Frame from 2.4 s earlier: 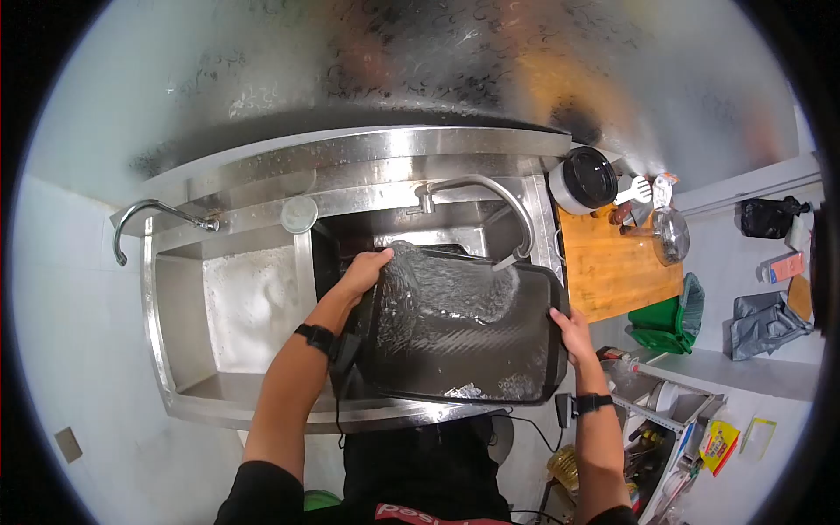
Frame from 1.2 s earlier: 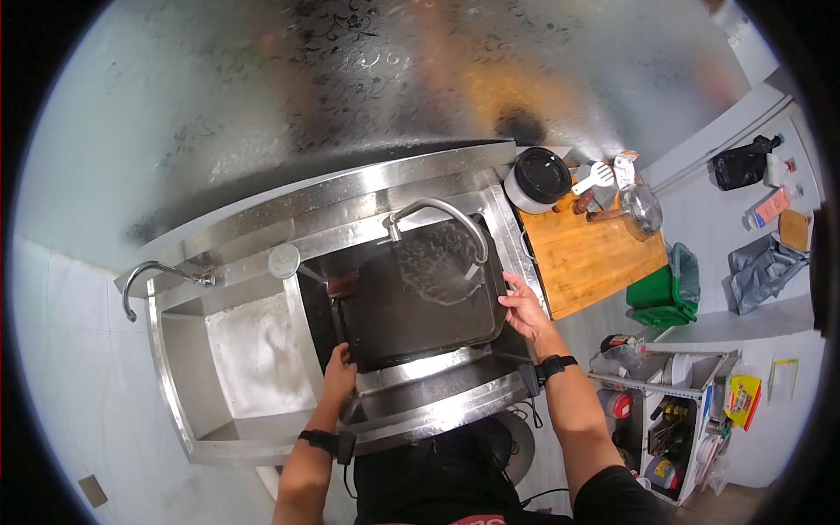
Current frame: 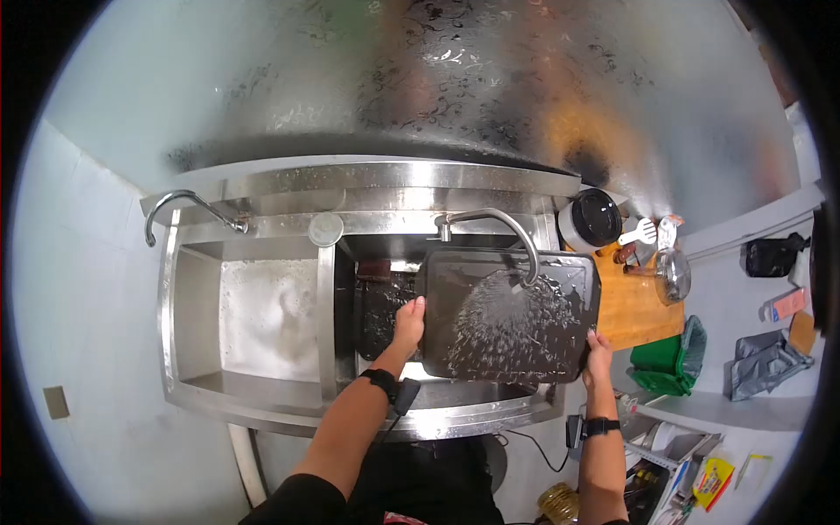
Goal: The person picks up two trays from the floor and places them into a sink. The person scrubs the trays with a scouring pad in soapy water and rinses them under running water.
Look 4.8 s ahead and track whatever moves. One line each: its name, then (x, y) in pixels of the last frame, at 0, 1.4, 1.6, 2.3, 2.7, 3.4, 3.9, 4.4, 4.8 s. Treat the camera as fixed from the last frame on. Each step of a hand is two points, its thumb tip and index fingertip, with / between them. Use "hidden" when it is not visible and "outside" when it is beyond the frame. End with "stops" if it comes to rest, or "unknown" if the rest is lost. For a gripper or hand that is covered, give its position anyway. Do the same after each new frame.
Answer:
dark baking tray: (507, 316) (420, 323) (429, 335) (486, 332) (540, 340) (457, 321) (645, 264) (556, 282) (580, 325)
dark baking tray: (391, 312) (391, 312) (391, 312) (391, 312) (391, 312) (391, 312) (391, 312) (435, 301) (436, 297)
left hand: (419, 298)/(427, 306) (329, 307)/(347, 305) (334, 303)/(353, 305) (396, 307)/(404, 309) (438, 295)/(444, 301) (370, 325)/(367, 312) (454, 337)/(447, 328) (378, 332)/(355, 326) (378, 340)/(361, 334)
right hand: (588, 331)/(583, 330) (526, 320)/(518, 328) (533, 327)/(515, 337) (565, 354)/(569, 329) (599, 373)/(606, 350) (540, 336)/(554, 331) (643, 388)/(652, 378) (636, 345)/(634, 340) (632, 377)/(631, 378)

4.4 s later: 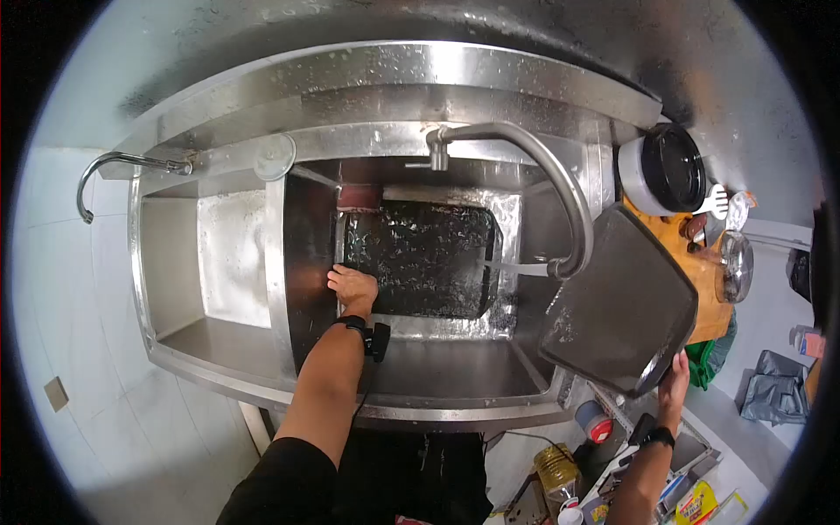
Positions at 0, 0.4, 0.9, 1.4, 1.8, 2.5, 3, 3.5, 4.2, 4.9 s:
dark baking tray: (621, 302) (655, 410) stops
dark baking tray: (420, 260) (421, 258) (277, 319) hidden outside hidden hidden (143, 462) hidden outside
left hand: (363, 278)/(335, 270) (362, 289)/(342, 280) (258, 339)/(250, 301) (277, 339)/(283, 303) (398, 286)/(388, 257) (437, 235)/(413, 220) (321, 257)/(325, 233) (211, 282)/(227, 281) (395, 409)/(382, 391) (468, 313)/(459, 268)
right hand: (680, 353)/(679, 343) (665, 397)/(663, 396) (454, 353)/(468, 340) (514, 401)/(520, 382) (559, 432)/(572, 404) (561, 467)/(581, 443) (517, 409)/(527, 386) (487, 299)/(497, 287) (434, 349)/(433, 315) (554, 266)/(545, 253)

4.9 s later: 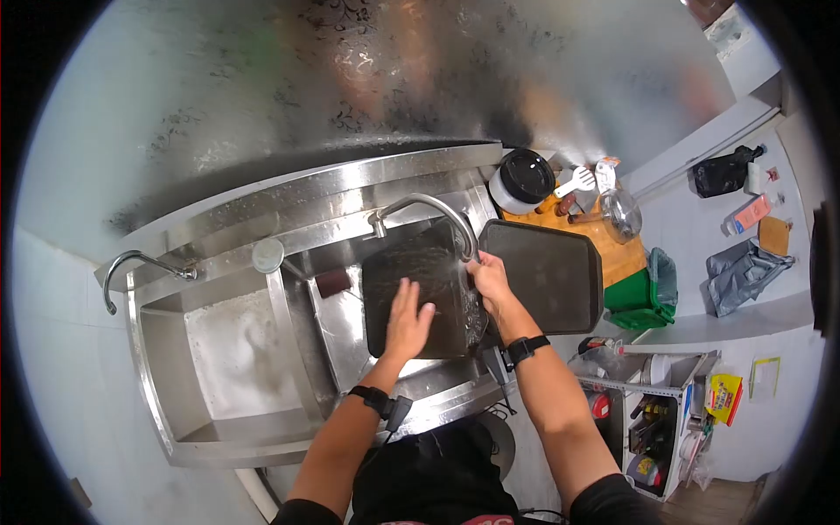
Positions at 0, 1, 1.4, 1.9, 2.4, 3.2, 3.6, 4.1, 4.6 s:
dark baking tray: (417, 302) (450, 290) (457, 306) (409, 330) (374, 344) (460, 304) (530, 293) (580, 285) (543, 282)
curved steel faucet: (434, 202) (434, 202) (434, 202) (434, 202) (434, 202) (434, 202) (434, 202) (424, 214) (453, 203)
left hand: (428, 307)/(413, 286) (366, 305)/(372, 300) (372, 293)/(378, 307) (309, 274)/(323, 284) (261, 367)/(273, 381) (377, 345)/(372, 333) (430, 311)/(431, 315) (377, 249)/(362, 243) (405, 253)/(389, 232)
right hand: (465, 262)/(457, 257) (548, 270)/(536, 272) (554, 285)/(542, 289) (506, 287)/(491, 296) (478, 278)/(453, 289) (551, 331)/(559, 300) (615, 350)/(628, 338) (636, 325)/(644, 312) (600, 305)/(607, 297)

